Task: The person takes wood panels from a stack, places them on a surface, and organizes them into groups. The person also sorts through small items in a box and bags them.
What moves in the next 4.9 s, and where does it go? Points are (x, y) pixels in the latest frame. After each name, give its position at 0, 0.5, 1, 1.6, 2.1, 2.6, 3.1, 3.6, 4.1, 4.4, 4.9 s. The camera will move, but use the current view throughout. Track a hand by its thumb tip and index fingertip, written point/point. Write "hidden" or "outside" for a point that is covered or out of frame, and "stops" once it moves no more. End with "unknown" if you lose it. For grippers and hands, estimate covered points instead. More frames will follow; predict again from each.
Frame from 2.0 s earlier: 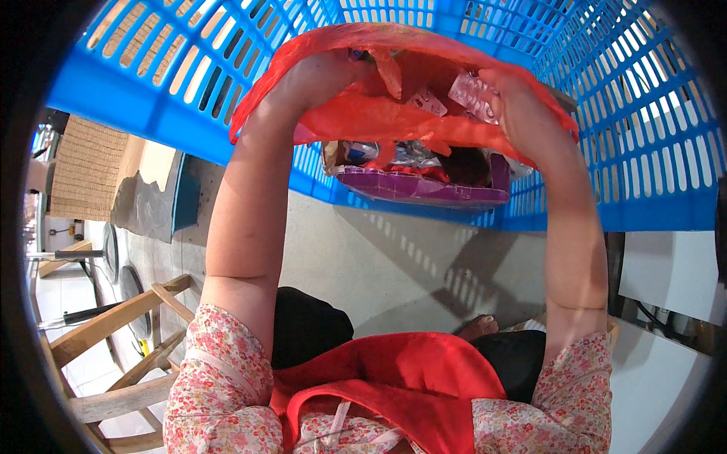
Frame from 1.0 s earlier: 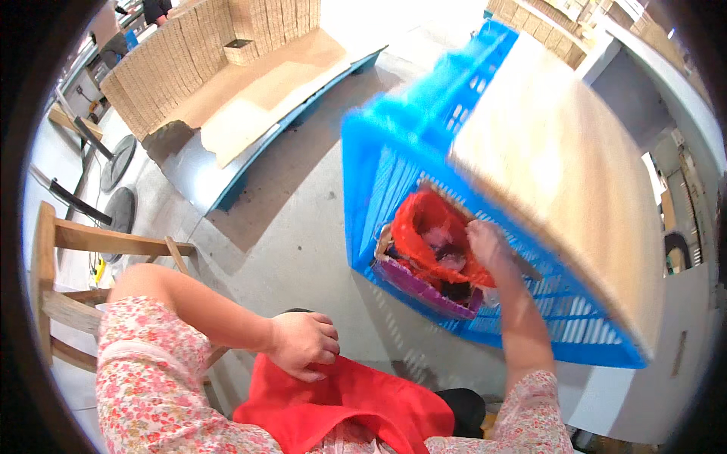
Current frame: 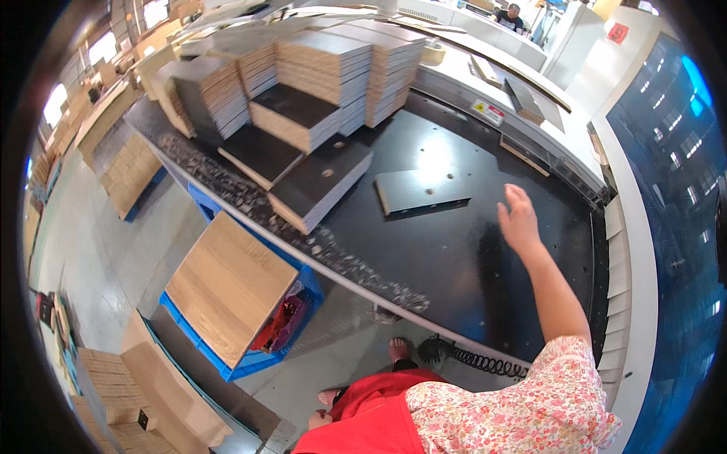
dark wood panel with drilled holes: (526, 151) (507, 145) (491, 173) (413, 188) stops
plain dark wood panel: (295, 106) (295, 106) (295, 106) (295, 106) (296, 105) (336, 89) (537, 160) (561, 220) (549, 216) (564, 193) (576, 192)
left hand: (328, 407)/(326, 406) (327, 398)/(324, 395) (296, 356)/(291, 351) (295, 347)/(291, 342) (297, 376)/(292, 372) (291, 361)/(287, 356) (362, 264)/(365, 258) (375, 251)/(377, 245) (372, 253)/(376, 246) (366, 254)/(371, 247) (360, 257)/(363, 250)
right hand: (501, 204)/(505, 187) (512, 164)/(512, 156) (503, 192)/(507, 166) (401, 164)/(399, 127) (318, 116)/(335, 92) (402, 95)/(372, 122) (563, 194)/(536, 187) (533, 242)/(519, 245) (539, 233)/(543, 231) (554, 207)/(559, 208) (572, 202)/(578, 205)

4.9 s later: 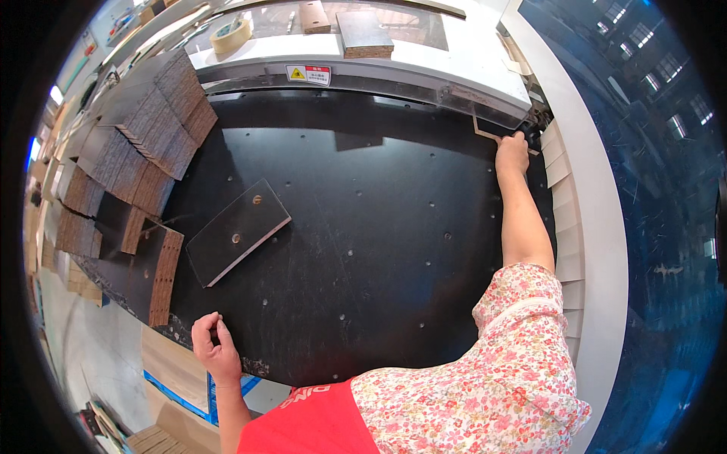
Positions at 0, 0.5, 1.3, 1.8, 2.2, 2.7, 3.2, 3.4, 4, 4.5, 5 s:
red plastic bag: (229, 360) (229, 360) (229, 360) (229, 360) (229, 360) (229, 360) (229, 360) (229, 360) (229, 360) (221, 340) (253, 355)
left hand: (218, 324)/(217, 318) (222, 325)/(220, 319) (228, 325)/(224, 321) (229, 323)/(225, 321) (229, 324)/(224, 320) (229, 320)/(225, 317) (257, 365)/(250, 365) (282, 401)/(280, 401) (267, 388)/(252, 390) (231, 338)/(226, 334) (249, 358)/(246, 358)
right hand: (500, 138)/(511, 138) (471, 129)/(501, 144) (478, 128)/(503, 144) (478, 127)/(502, 144) (477, 128)/(501, 145) (481, 127)/(498, 144) (334, 219)/(330, 220) (268, 429)/(279, 430) (262, 330)/(245, 315) (236, 331)/(229, 332) (245, 338)/(239, 337)

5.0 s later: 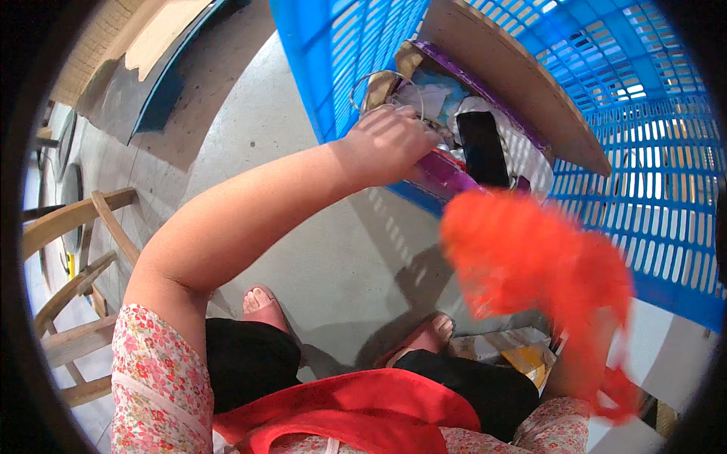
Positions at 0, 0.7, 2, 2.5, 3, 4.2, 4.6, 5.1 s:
red plastic bag: (540, 272) (435, 314) stops
black smartphone: (483, 149) (483, 149) (483, 149) (483, 149) (503, 135) (568, 201) (553, 209) (558, 201)
pack of blue face masks: (434, 96) (434, 96) (435, 152) (428, 155) (440, 148) (474, 95) (454, 65) (454, 65)
red cloth: hidden (459, 176) (459, 176) (459, 176) (459, 176) (459, 176) (411, 119) (391, 106)
thin wire ring: (386, 100) (386, 100) (386, 100) (386, 100) (386, 100) (391, 59) stops
left hand: (424, 155)/(423, 144) (444, 129)/(436, 121) (395, 173)/(397, 178) (396, 166)/(407, 142) (410, 163)/(404, 139) (441, 108)/(464, 95) (421, 145)/(423, 144) (385, 113)/(383, 109)
right hand: (578, 253)/(563, 207) (503, 173)/(505, 161) (436, 110)/(436, 89) (462, 122)/(475, 108) (481, 172)/(484, 163) (559, 230)/(575, 219) (533, 245)/(545, 232) (532, 239)/(553, 223)

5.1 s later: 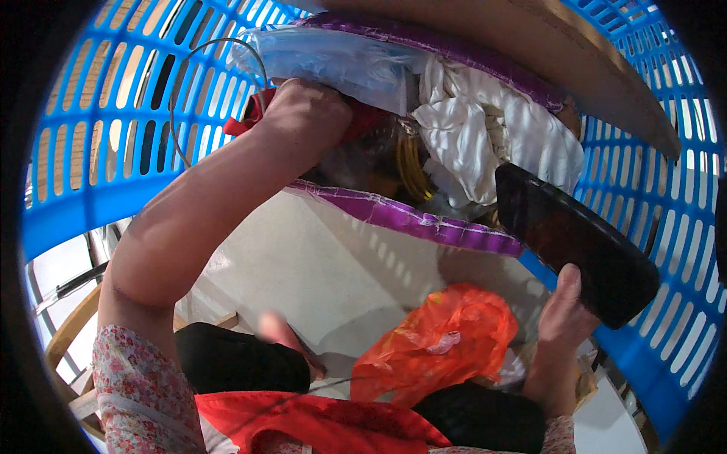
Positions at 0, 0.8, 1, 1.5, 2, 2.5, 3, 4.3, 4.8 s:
black smartphone: (577, 244) (583, 241) (584, 241) (590, 244) (602, 236) (605, 230) (606, 232) (482, 155) hidden
white cloth: (491, 134) (500, 134) (431, 99) (415, 140) (308, 99) stops
red cloth: (312, 116) (359, 146) (359, 146) (359, 146) (359, 146) (359, 146) hidden hidden hidden
clear zip bag of medicine: hidden hidden hidden hidden (464, 158) (469, 167) (457, 107) (212, 178) (276, 117)
left hand: (316, 124)/(318, 116) (450, 103)/(486, 98) (326, 59)/(362, 35) (356, 118)/(393, 87) (396, 167)/(396, 152) (469, 180)/(476, 170) (438, 116)/(423, 105) (188, 124)/(259, 133) (180, 140)/(309, 135)
right hand: (555, 267)/(590, 240) (566, 263)/(600, 237) (570, 264)/(600, 239) (573, 264)/(603, 241) (588, 249)/(633, 228) (581, 245)/(630, 232) (588, 243)/(633, 227) (477, 122)/(482, 79) (293, 193)/(308, 100)

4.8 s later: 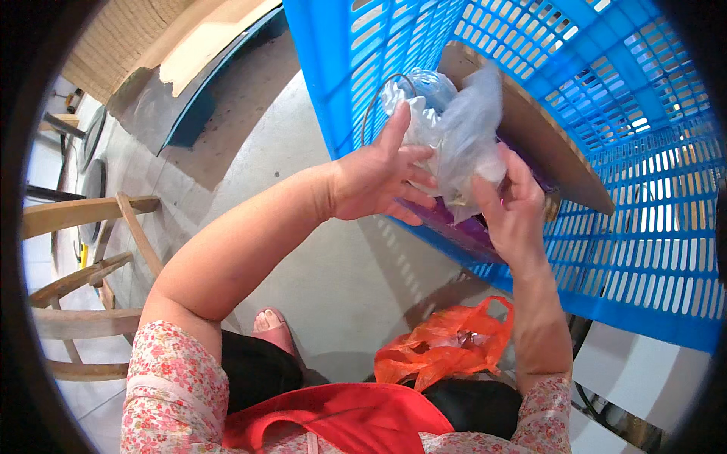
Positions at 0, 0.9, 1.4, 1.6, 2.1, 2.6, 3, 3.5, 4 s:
clear zip bag of medicine: (468, 142) (499, 140) (501, 154) (497, 162) (496, 156) (494, 147) (495, 163) (483, 144) (504, 164)
left hand: (424, 116)/(436, 159) (444, 121)/(443, 121) (455, 143)/(458, 133) (452, 158)/(457, 142) (472, 166)/(472, 126) (454, 143)/(452, 104) (459, 113)/(449, 79) (464, 103)/(436, 116) (487, 222)/(464, 212)
right hand: (469, 179)/(481, 143) (532, 178)/(526, 148) (515, 186)/(518, 165) (513, 188)/(517, 165) (498, 186)/(496, 158) (507, 176)/(499, 156) (519, 180)/(506, 170) (532, 153)/(532, 137) (493, 185)/(484, 173)

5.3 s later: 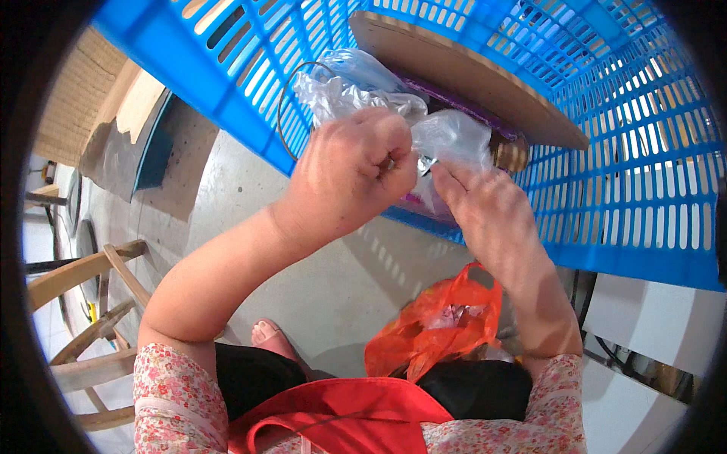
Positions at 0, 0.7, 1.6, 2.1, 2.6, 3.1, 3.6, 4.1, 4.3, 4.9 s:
clear zip bag of medicine: (450, 153) (473, 179) (481, 150) (464, 143) (467, 178) (478, 189) (474, 204) (468, 202) (472, 208) (455, 196)
silver blister pack: hidden hidden hidden hidden (497, 185) (527, 203) (526, 221) (512, 216) hidden hidden
left hand: (403, 162)/(390, 158) (432, 195)/(428, 191) (464, 170)/(469, 144) (481, 203)/(477, 169) (445, 148)/(440, 140) (417, 157)/(444, 136) (392, 157)/(408, 138) (395, 150)/(415, 132) (419, 176)/(440, 160) (391, 143)/(412, 131)
right hand: (455, 201)/(453, 184) (427, 181)/(426, 175) (475, 142)/(459, 120) (488, 150)/(491, 126) (532, 176)/(538, 162) (553, 208)/(562, 199) (531, 254)/(580, 233) (490, 249)/(505, 235) (466, 250)/(478, 245) (444, 227)/(465, 221)

